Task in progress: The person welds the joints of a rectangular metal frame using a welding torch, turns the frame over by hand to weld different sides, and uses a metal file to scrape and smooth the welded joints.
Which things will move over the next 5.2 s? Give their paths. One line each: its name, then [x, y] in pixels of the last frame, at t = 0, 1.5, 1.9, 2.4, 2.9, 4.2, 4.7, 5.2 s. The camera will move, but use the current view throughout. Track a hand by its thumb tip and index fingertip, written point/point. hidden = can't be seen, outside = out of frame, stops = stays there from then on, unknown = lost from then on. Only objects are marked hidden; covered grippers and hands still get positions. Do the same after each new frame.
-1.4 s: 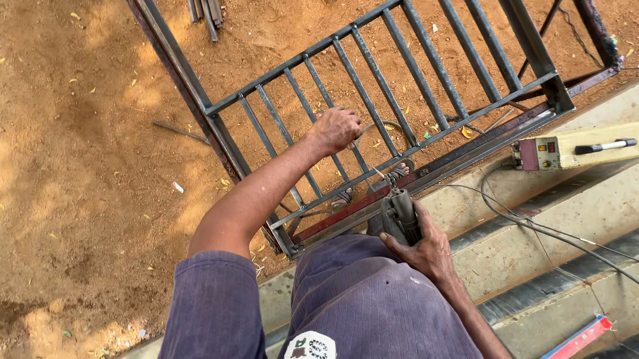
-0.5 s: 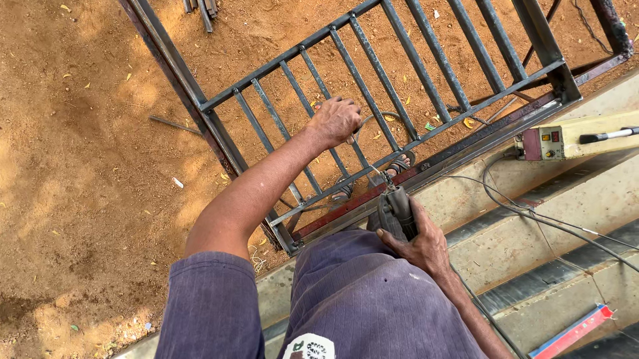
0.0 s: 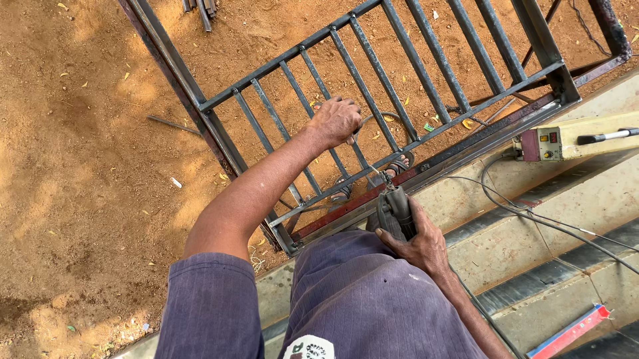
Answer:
black welding electrode holder: [396, 207] [407, 204] [410, 206] [411, 207] [417, 208] [415, 139] [411, 138] [418, 132]
left hand: [350, 145]/[347, 129] [352, 136]/[346, 134] [343, 144]/[341, 137] [347, 157]/[344, 154] [316, 102]/[307, 107] [334, 170]/[327, 175] [335, 168]/[326, 170] [299, 103]/[290, 110]
right hand: [380, 235]/[406, 197] [384, 231]/[419, 193] [387, 229]/[419, 196] [387, 228]/[419, 196] [392, 232]/[426, 199] [407, 179]/[421, 125] [406, 176]/[417, 123] [409, 169]/[426, 119]

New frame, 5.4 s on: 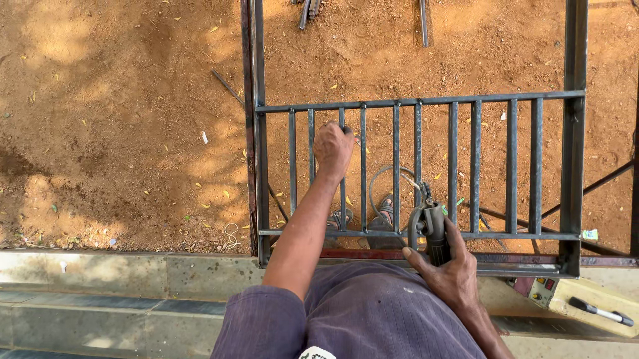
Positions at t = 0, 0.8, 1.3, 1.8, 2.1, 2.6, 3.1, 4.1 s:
black welding electrode holder: [431, 227] [436, 222] [454, 164] [385, 120] [376, 123] stops
right hand: [408, 254]/[444, 218] [412, 250]/[449, 213] [422, 209]/[461, 154] [366, 150]/[397, 112] [360, 149]/[391, 114] [356, 149]/[385, 114] stops

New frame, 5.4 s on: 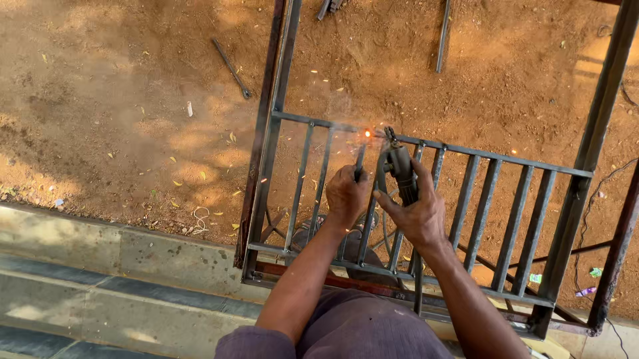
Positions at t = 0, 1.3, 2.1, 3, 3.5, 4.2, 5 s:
black welding electrode holder: [399, 169] [506, 229] [424, 342] [391, 352] [359, 339] [328, 310] [326, 301]
left hand: [364, 171]/[357, 174] [348, 219]/[346, 220] [346, 231]/[339, 227] [349, 213]/[348, 214] [342, 216]/[341, 214] [350, 220]/[344, 215] [348, 223]/[347, 219]
right hand: [378, 196]/[414, 161] [466, 244]/[517, 227] [387, 331]/[416, 340] [359, 349]/[403, 354] [327, 337]/[377, 342] [299, 317]/[344, 313] [298, 311]/[341, 305]

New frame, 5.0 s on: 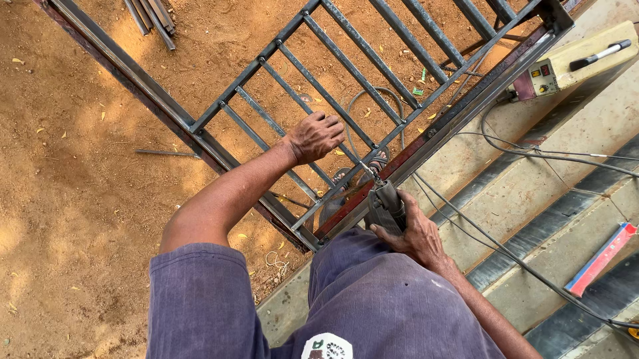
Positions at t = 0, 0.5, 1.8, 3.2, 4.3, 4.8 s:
black welding electrode holder: [386, 202] [386, 201] [389, 200] [419, 199] [434, 196] [441, 182]
left hand: [337, 137]/[333, 135] [338, 137]/[335, 134] [336, 137]/[341, 129] [336, 131]/[332, 133] [305, 100]/[302, 102] [315, 132]/[321, 127]
right hand: [376, 231]/[399, 192] [376, 230]/[399, 191] [378, 230]/[401, 189] [395, 222]/[431, 190] [406, 216]/[441, 191] [414, 203]/[445, 175]

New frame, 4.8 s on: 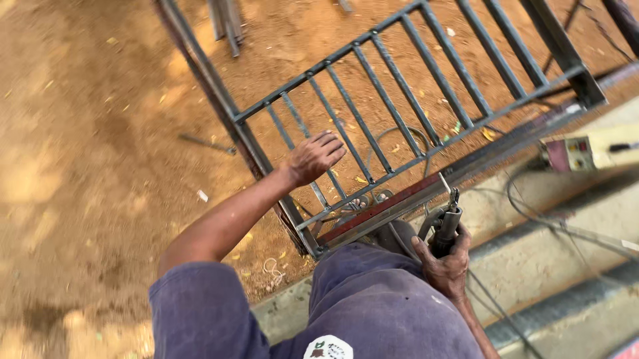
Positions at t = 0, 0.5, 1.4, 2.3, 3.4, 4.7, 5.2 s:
black welding electrode holder: [446, 226] [475, 216] [363, 261] [350, 239] [361, 242] [445, 213] [508, 181]
left hand: [336, 151]/[342, 147] [309, 165]/[322, 157] [331, 175]/[337, 173] [309, 130]/[308, 128] [299, 124]/[296, 120] [300, 166]/[310, 142] [314, 164]/[300, 138]
right hand: [415, 240]/[452, 221] [438, 230]/[476, 209] [336, 259]/[379, 261] [325, 247]/[369, 241] [332, 248]/[376, 246] [419, 218]/[427, 213] [481, 174]/[500, 173]

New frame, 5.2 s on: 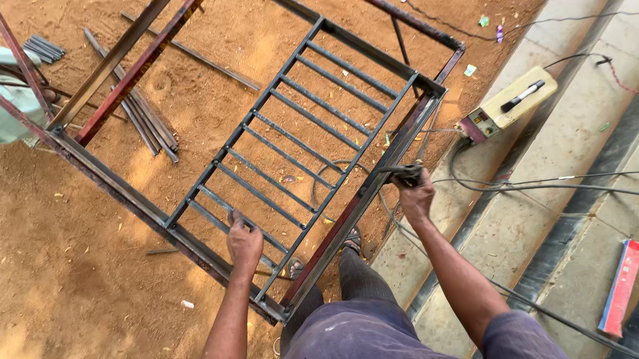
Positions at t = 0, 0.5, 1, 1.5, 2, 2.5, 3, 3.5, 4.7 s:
left hand: [254, 227]/[234, 210] [254, 222]/[230, 222] [250, 224]/[229, 224] [249, 200]/[242, 209] [247, 196]/[243, 197] [240, 194]/[224, 194] [254, 204]/[253, 206] [244, 220]/[238, 227] [244, 210]/[243, 218]
right hand: [393, 176]/[406, 168] [389, 183]/[395, 173] [395, 178]/[400, 166] [396, 169]/[400, 159] [395, 168]/[404, 156] [401, 196]/[409, 186] [379, 169]/[383, 165] [349, 136]/[353, 130] [355, 75]/[361, 62]

